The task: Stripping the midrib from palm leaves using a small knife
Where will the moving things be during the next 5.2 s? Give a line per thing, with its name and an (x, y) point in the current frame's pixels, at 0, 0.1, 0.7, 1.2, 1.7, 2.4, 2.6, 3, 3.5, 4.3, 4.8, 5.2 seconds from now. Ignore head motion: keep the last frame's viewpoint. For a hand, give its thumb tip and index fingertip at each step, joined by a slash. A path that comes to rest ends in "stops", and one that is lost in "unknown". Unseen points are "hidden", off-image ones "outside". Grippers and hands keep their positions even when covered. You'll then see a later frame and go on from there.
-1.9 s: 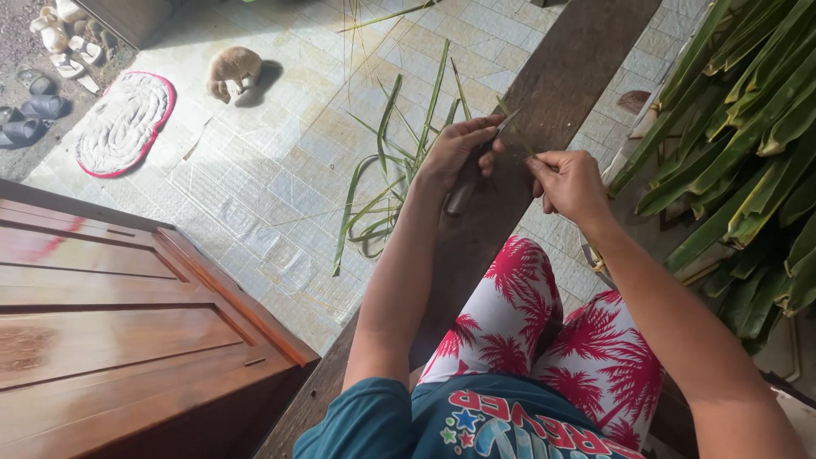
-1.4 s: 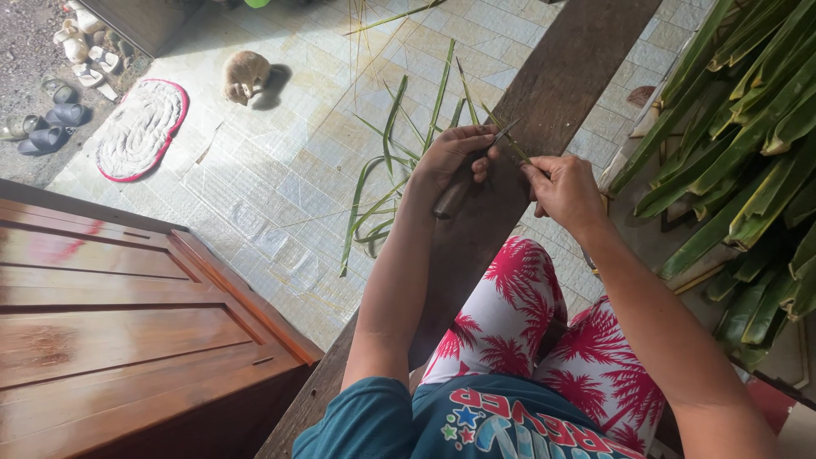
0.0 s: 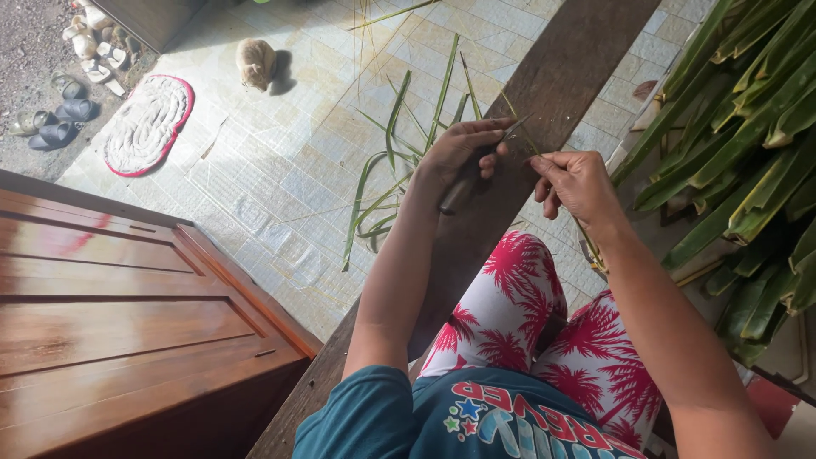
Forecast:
small knife with dark wooden handle: (476, 168) (478, 168) (462, 151) (468, 163) (449, 142) (464, 155) (447, 145) (466, 163) (451, 147) (465, 158) stops
thin palm leaf midrib: (538, 154) (539, 154) (524, 160) (532, 155) (526, 157) (527, 161) (520, 161) (529, 158) (519, 158) stops
left hand: (502, 132)/(511, 120) (506, 135)/(516, 123) (479, 117)/(485, 108) (495, 129)/(505, 118) (460, 105)/(465, 93) (485, 122)/(490, 114) (461, 110)/(466, 103) (495, 134)/(503, 129) (463, 112)/(467, 106) (491, 129)/(498, 124) (483, 122)/(488, 117) (481, 122)/(488, 117)
right hand: (531, 158)/(527, 161) (531, 157)/(527, 161) (523, 169)/(515, 171) (528, 162)/(522, 160) (524, 170)/(520, 167) (526, 173)/(519, 169) (525, 176)/(519, 171) (534, 166)/(526, 160) (525, 171)/(525, 163) stops

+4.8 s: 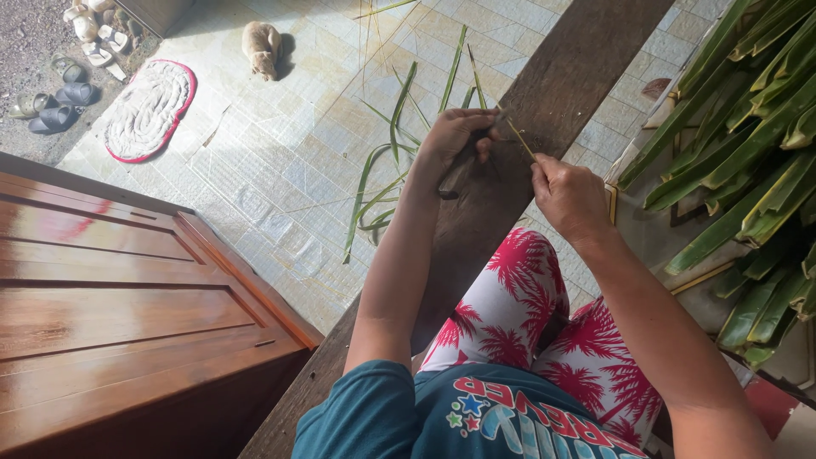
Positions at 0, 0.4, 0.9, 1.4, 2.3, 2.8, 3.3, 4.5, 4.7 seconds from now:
small knife with dark wooden handle: (468, 150) (468, 152) (462, 147) (462, 152) (493, 164) (493, 163) (466, 154) (482, 163) (490, 167)
thin palm leaf midrib: (530, 154) (533, 156) (528, 156) (533, 154) (544, 144) (542, 146) (530, 150) (541, 149) (545, 148)
left hand: (495, 118)/(499, 113) (492, 118)/(500, 113) (484, 114)/(489, 110) (486, 114)/(495, 109) (520, 133)/(531, 123) (520, 137)/(529, 130) (487, 118)/(495, 112) (511, 131)/(522, 120) (521, 137)/(530, 126)
right hand: (536, 168)/(537, 158) (538, 170)/(536, 161) (533, 170)/(533, 160) (540, 163)/(531, 164) (550, 153)/(538, 154) (551, 154)/(541, 147) (539, 162)/(534, 152) (551, 157)/(538, 153) (552, 154)/(540, 155)

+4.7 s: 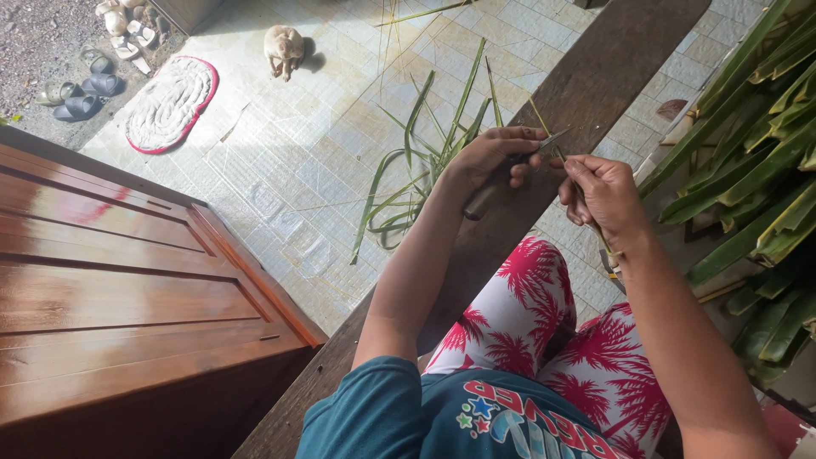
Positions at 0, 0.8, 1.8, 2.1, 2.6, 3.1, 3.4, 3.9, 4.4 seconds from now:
small knife with dark wooden handle: (505, 173) (491, 166) (500, 175) (501, 174) (494, 158) (496, 155) (511, 168) (506, 164) (519, 166)
thin palm leaf midrib: (561, 157) (550, 162) (562, 156) (561, 153) (556, 154) (564, 148) (561, 149) (556, 154) (574, 142)
left hand: (538, 145)/(547, 136) (524, 136)/(528, 134) (535, 144)/(542, 141) (538, 144)/(544, 142) (524, 124)/(527, 123) (526, 120)/(529, 111) (545, 132)/(548, 128) (537, 132)/(540, 129) (546, 129)/(553, 116)
right hand: (568, 163)/(555, 163) (559, 168)/(545, 167) (569, 160)/(556, 159) (568, 160)/(554, 159) (564, 164)/(551, 163) (572, 156)/(561, 151) (570, 154)/(559, 149) (563, 162)/(554, 154) (577, 150)/(568, 144)

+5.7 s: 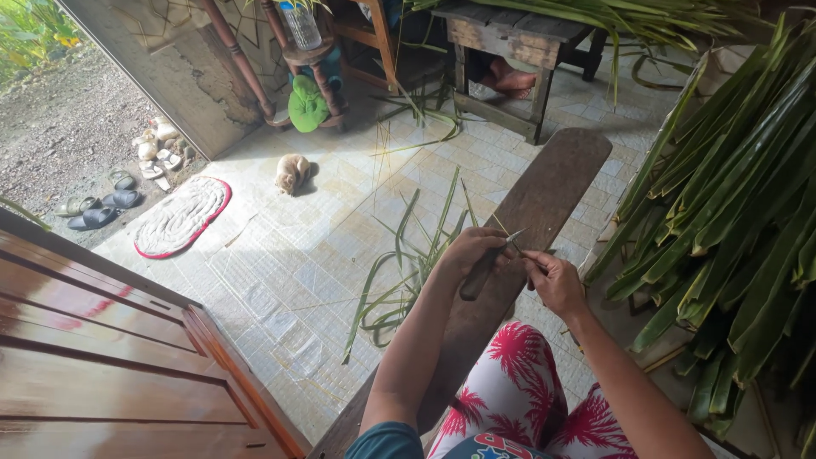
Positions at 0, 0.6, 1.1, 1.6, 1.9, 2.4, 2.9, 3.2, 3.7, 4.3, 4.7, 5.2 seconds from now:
small knife with dark wooden handle: (488, 261) (489, 265) (475, 253) (468, 254) (448, 241) (466, 254) (443, 243) (452, 242) (459, 248) (433, 231) (466, 252) (458, 248)
thin palm leaf midrib: (519, 251) (522, 249) (499, 231) stops
left hand: (506, 241)/(510, 235) (509, 241)/(511, 235) (489, 228)/(492, 223) (482, 230)/(486, 228) (457, 218)/(462, 215) (481, 231)/(487, 228) (454, 218)/(459, 214) (463, 218)/(468, 213) (473, 226)/(479, 222) (436, 208)/(439, 202) (481, 229)/(487, 226) (471, 224)/(476, 221)
right hand: (527, 260)/(520, 254) (527, 254)/(520, 250) (502, 236)/(498, 230) (502, 242)/(496, 237) stops

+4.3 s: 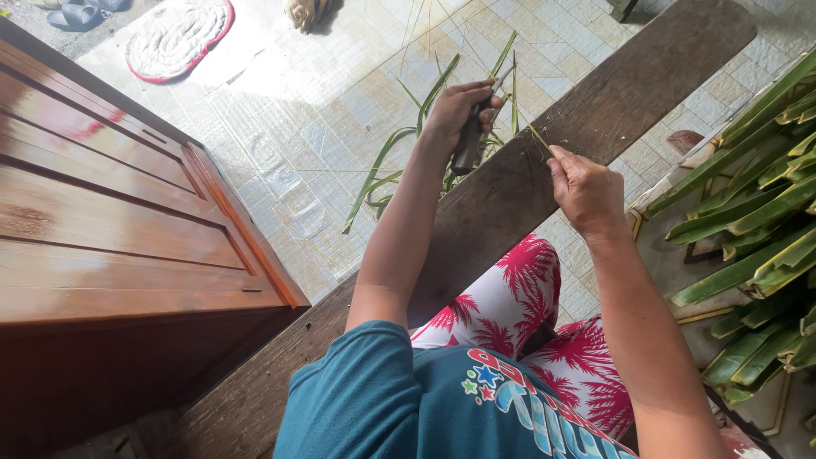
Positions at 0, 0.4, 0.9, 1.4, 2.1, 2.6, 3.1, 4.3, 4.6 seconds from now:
small knife with dark wooden handle: (477, 121) (511, 157) (503, 150) (469, 127) (500, 150) (509, 146) (526, 159) (513, 165) (510, 158)
thin palm leaf midrib: (546, 145) (559, 145) (553, 145) (546, 151) (554, 146) (566, 146) (570, 152) (565, 154) (562, 154)
left hand: (490, 91)/(495, 82) (539, 132)/(546, 128) (528, 122)/(535, 119) (482, 94)/(486, 91) (524, 120)/(529, 114) (533, 120)/(546, 113) (552, 135)/(565, 126) (545, 142)/(555, 136) (540, 137)/(548, 132)
right hand: (552, 161)/(552, 146) (561, 158)/(563, 142) (554, 159)/(556, 142) (550, 164)/(548, 149) (558, 160)/(558, 143) (569, 153)/(560, 146) (573, 157)/(559, 157) (564, 156)/(555, 159) (561, 153)/(551, 156)

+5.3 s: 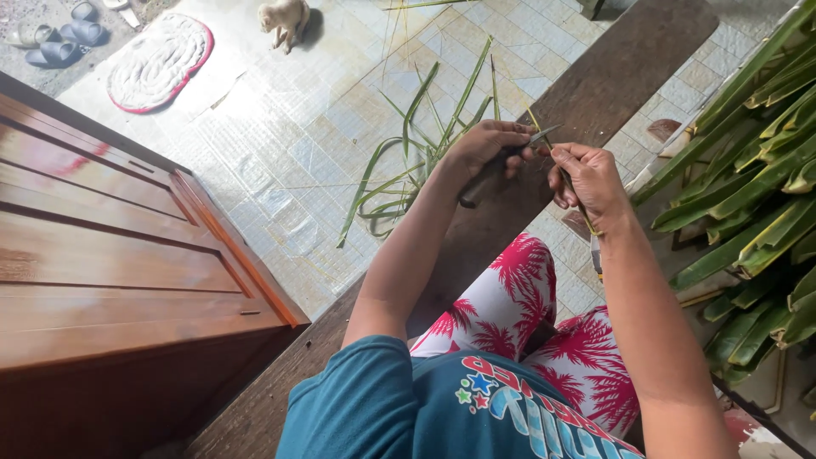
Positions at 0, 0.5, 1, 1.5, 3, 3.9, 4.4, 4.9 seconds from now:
small knife with dark wooden handle: (501, 163) (466, 137) (480, 154) (468, 146) (510, 165) (506, 160) (476, 142) (516, 164)
left hand: (529, 138)/(537, 133) (481, 103)/(484, 97) (509, 124)/(516, 121) (491, 105)/(493, 99) (539, 140)/(549, 133) (532, 138)/(539, 134) (496, 110)/(501, 103) (544, 142)/(551, 135)

